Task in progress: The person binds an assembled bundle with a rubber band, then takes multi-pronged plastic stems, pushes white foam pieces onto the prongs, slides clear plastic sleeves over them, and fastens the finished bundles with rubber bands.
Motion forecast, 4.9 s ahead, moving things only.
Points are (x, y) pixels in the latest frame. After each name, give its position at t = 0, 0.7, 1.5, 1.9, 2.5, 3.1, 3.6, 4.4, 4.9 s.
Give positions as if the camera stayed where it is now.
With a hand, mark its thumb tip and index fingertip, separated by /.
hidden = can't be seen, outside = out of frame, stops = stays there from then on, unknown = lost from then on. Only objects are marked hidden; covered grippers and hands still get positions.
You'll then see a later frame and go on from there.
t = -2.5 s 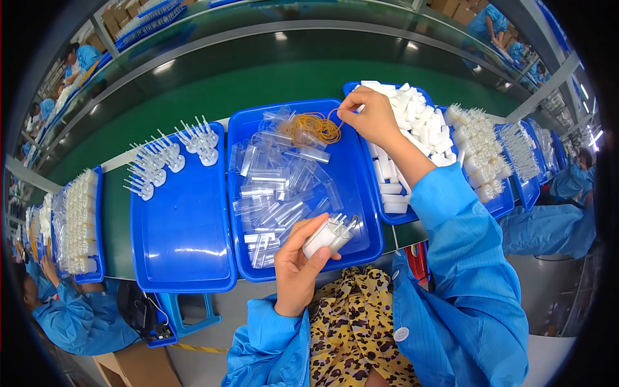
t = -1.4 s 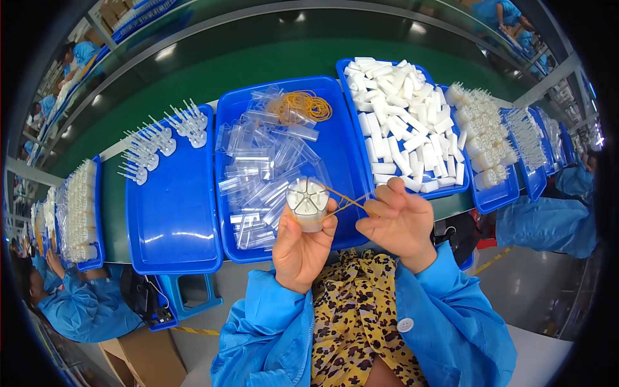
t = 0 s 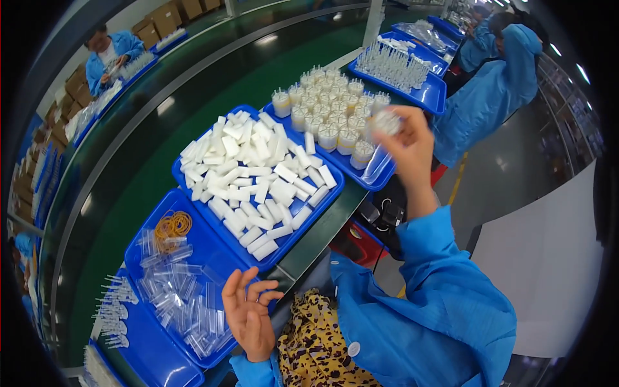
multi-pronged plastic stem: (115, 340) (115, 340) (127, 340) (130, 332) (151, 332) (153, 322) (212, 299) (231, 285) (234, 278)
white foam piece: hidden hidden hidden hidden (293, 190) (286, 215) (247, 269) (246, 274) (245, 282)
white foam piece: hidden hidden hidden hidden hidden hidden hidden (277, 227) (288, 221)
left hand: (250, 309)/(234, 268) (174, 323)/(166, 313) (134, 344)/(128, 341) (138, 342)/(133, 338) (145, 337)/(144, 335) (153, 334)/(147, 327) (209, 318)/(202, 310) (247, 298)/(230, 286) (253, 298)/(234, 285)
right hand: (372, 138)/(383, 116) (415, 121)/(418, 110) (300, 193)/(295, 185) (303, 185)/(300, 177) (302, 180)/(296, 178) (293, 202)/(287, 195) (254, 255)/(247, 243) (257, 263)/(250, 257) (275, 248)/(262, 237)

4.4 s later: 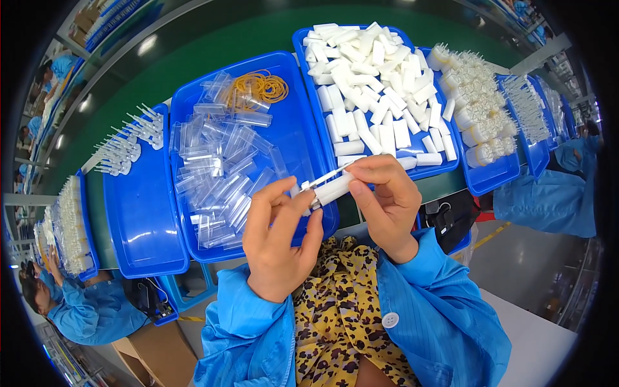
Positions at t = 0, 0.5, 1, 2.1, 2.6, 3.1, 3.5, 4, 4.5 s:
multi-pronged plastic stem: (313, 191) (328, 181) (329, 190) (319, 190) (319, 185) (311, 186) (317, 192) (337, 192) (327, 194)
white foam piece: (334, 189) (320, 195) (339, 201) (334, 201) (335, 197) hidden hidden hidden hidden
white foam piece: (405, 164) (409, 165) (411, 166) (359, 187) (356, 187) (346, 185) (338, 189) (347, 200) (339, 207)
left hand: (312, 214)/(308, 190) (315, 217)/(308, 192) (320, 215)/(319, 197) (316, 210)/(319, 199) (318, 206)/(321, 195) (320, 206)/(318, 194) (326, 212)/(320, 187) (324, 214)/(325, 196) (317, 201)/(318, 197)
right hand: (352, 184)/(354, 173) (375, 180)/(376, 161) (412, 176)/(409, 163) (382, 179)/(364, 164) (370, 183)/(375, 171) (363, 183)/(366, 170) (355, 191)/(356, 178) (377, 199)/(378, 170) (422, 136)/(431, 134)

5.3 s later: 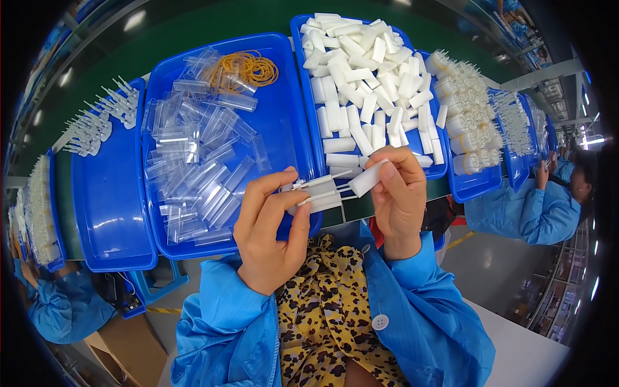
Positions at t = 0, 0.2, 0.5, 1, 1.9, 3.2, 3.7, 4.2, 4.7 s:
multi-pronged plastic stem: (309, 191) (305, 189) (303, 186) (299, 185) (304, 183) (307, 186) (309, 191) (300, 188) (294, 184)
white foam piece: (368, 178) (356, 183) (345, 182) (331, 186) (328, 189) (318, 186) (322, 199) (314, 201) hidden
white foam piece: hidden hidden hidden hidden hidden (396, 145) (368, 158) (357, 175) (338, 177)
right hand: (386, 164)/(379, 153) (376, 170)/(370, 163) (359, 177)/(369, 169) (349, 182)/(356, 181) (349, 184)/(354, 180) (395, 146)/(400, 133) (385, 159)/(387, 153) (377, 167)/(376, 154) (351, 181)/(356, 162)

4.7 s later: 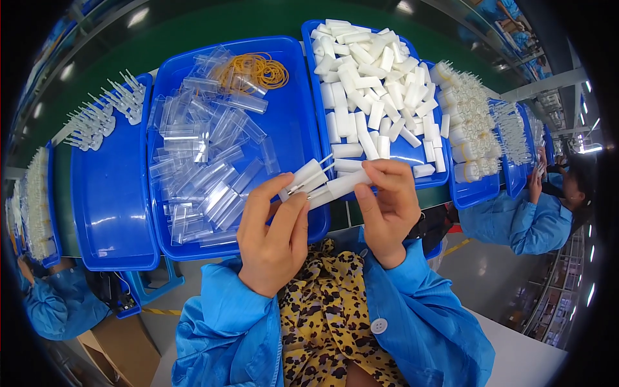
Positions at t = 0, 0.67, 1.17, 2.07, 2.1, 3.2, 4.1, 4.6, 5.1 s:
multi-pronged plastic stem: (305, 188) (303, 184) (310, 190) (313, 194) (312, 194) (318, 191) (317, 248) (241, 239) (256, 235)
white foam piece: (348, 183) (325, 190) (320, 197) (324, 207) (323, 207) hidden hidden hidden hidden
white foam piece: hidden hidden hidden (361, 181) (364, 179) (326, 193) hidden hidden hidden
left hand: (302, 205)/(303, 195) (298, 204)/(299, 194) (299, 214)/(304, 181) (302, 208)/(302, 199) (300, 207)/(299, 199) (306, 212)/(306, 181) (314, 269)/(311, 215) (206, 252)/(248, 207) (221, 239)/(257, 193)
right hand: (360, 186)/(366, 168) (345, 194)/(347, 177) (363, 177)/(368, 155) (384, 174)/(378, 159) (384, 174)/(378, 158) (336, 205)/(347, 174) (295, 275)/(291, 185) (268, 190)/(260, 178) (283, 247)/(277, 215)

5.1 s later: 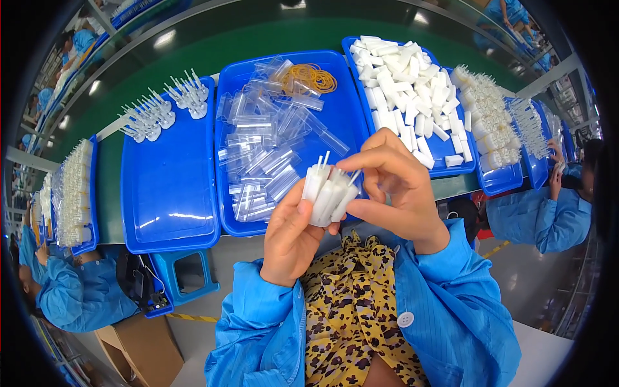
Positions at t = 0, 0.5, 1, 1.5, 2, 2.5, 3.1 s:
multi-pronged plastic stem: (327, 196) (328, 204) (335, 214) (339, 218) (341, 220) (346, 216) (318, 206)
clear plastic sleeve: hidden (382, 197) (388, 208) (393, 220) (392, 215) (390, 210) (382, 173)
left hand: (298, 197)/(323, 169) (306, 193)/(336, 173) (322, 196)/(348, 183) (325, 197)/(350, 188) (330, 199)/(352, 196) (330, 193)/(355, 196) (317, 213)/(318, 189)
right hand: (352, 203)/(348, 174) (351, 222)/(345, 203) (358, 235)/(348, 222) (355, 248)/(342, 225) (361, 234)/(353, 213) (347, 224)/(346, 192) (382, 182)/(370, 157)

